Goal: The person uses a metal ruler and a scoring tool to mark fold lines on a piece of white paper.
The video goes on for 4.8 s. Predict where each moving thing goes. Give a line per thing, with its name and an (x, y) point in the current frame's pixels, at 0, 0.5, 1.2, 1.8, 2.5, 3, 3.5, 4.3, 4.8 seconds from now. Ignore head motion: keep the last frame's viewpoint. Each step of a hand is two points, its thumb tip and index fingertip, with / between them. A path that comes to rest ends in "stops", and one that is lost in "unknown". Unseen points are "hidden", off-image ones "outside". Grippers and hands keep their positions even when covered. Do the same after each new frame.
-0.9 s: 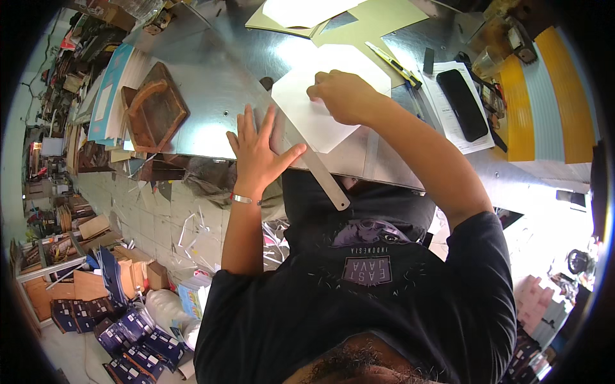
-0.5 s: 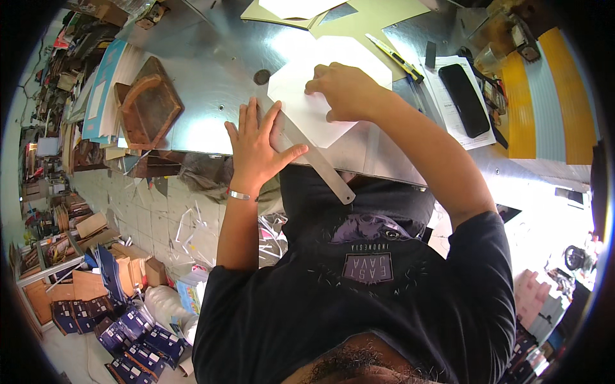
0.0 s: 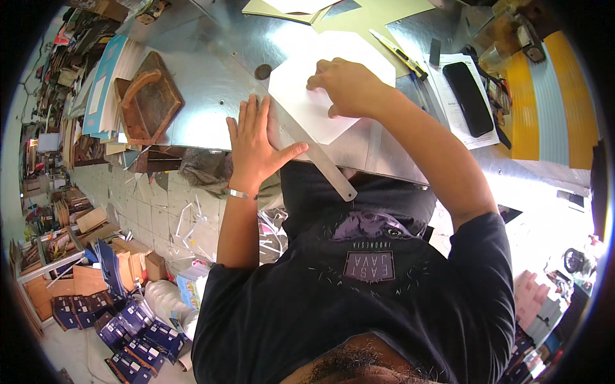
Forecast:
long metal ruler: (283, 116) (283, 119) (282, 119) (281, 120) (282, 120) (281, 122) (279, 124) (268, 124) (276, 116)
right hand: (338, 112)/(315, 90) (338, 112)/(314, 90) (341, 112)/(316, 88) (341, 112)/(317, 88) (341, 112)/(316, 88) (340, 111)/(316, 87) (334, 113)/(311, 90) (315, 110)/(303, 93) (335, 111)/(313, 88)

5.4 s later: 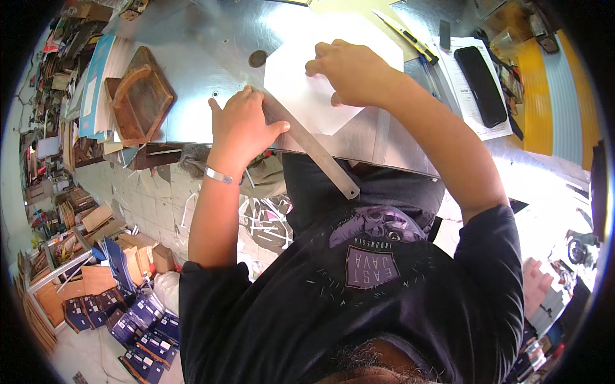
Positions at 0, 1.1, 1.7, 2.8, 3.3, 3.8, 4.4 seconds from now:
yellow utility knife: (409, 37) (409, 37) (409, 37) (409, 37) (409, 37) (399, 28) (292, 93)
left hand: (282, 126)/(256, 101) (285, 127)/(257, 92) (299, 135)/(259, 92) (289, 131)/(259, 94) (287, 129)/(261, 104) (284, 130)/(259, 105) (281, 129)/(262, 110)
right hand: (340, 99)/(316, 74) (343, 97)/(319, 73) (345, 96)/(319, 72) (343, 97)/(318, 73) (336, 90)/(315, 64) (409, 38)/(414, 26) (307, 121)/(295, 87)

